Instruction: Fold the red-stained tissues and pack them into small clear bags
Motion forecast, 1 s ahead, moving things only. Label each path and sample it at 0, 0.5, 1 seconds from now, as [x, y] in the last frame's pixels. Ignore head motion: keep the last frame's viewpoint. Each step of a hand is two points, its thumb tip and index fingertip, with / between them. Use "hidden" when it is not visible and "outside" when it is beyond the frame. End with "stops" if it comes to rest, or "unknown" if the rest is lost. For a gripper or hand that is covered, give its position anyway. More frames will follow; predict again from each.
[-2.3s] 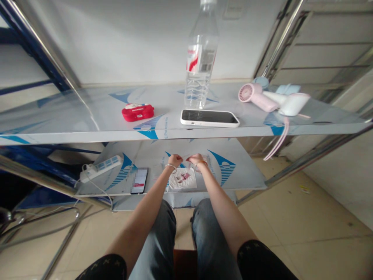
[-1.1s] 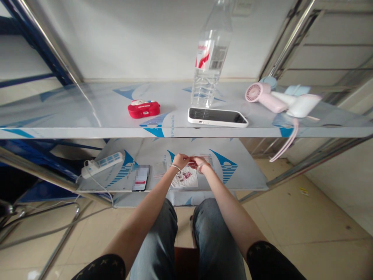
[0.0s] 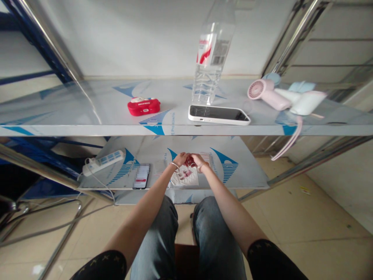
left hand: [189, 155]/[190, 160] [185, 156]/[187, 160] [179, 156]/[182, 155]

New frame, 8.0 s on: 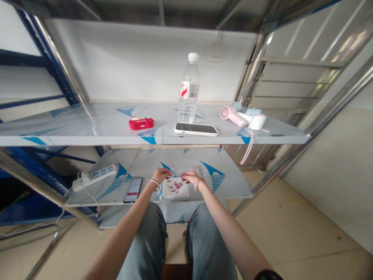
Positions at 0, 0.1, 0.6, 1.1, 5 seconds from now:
small clear plastic bag: [177, 176] [177, 176] [177, 174] [180, 168] hidden
right hand: [182, 177]/[180, 177] [182, 178]/[181, 177] [179, 178]/[178, 178] [175, 178]/[175, 180] [183, 170]/[180, 170]

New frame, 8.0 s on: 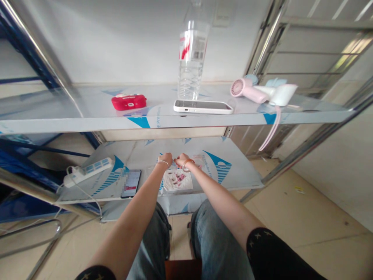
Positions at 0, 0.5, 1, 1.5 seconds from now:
left hand: [172, 160]/[171, 159] [175, 163]/[176, 161] [175, 161]/[178, 156] [174, 158]/[180, 154]
right hand: [174, 161]/[177, 166] [176, 159]/[178, 165] [179, 154]/[177, 160] unknown

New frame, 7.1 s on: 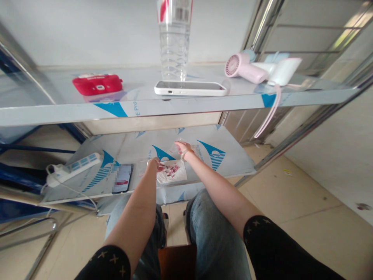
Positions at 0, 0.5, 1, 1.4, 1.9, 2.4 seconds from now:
small clear plastic bag: [177, 149] [175, 153] [164, 154] [169, 155] [171, 152] [173, 148]
right hand: [174, 142]/[176, 144] [174, 145]/[175, 145] [160, 146]/[159, 148] [167, 151]/[167, 152] [172, 145]/[172, 145] [177, 143]/[176, 142]

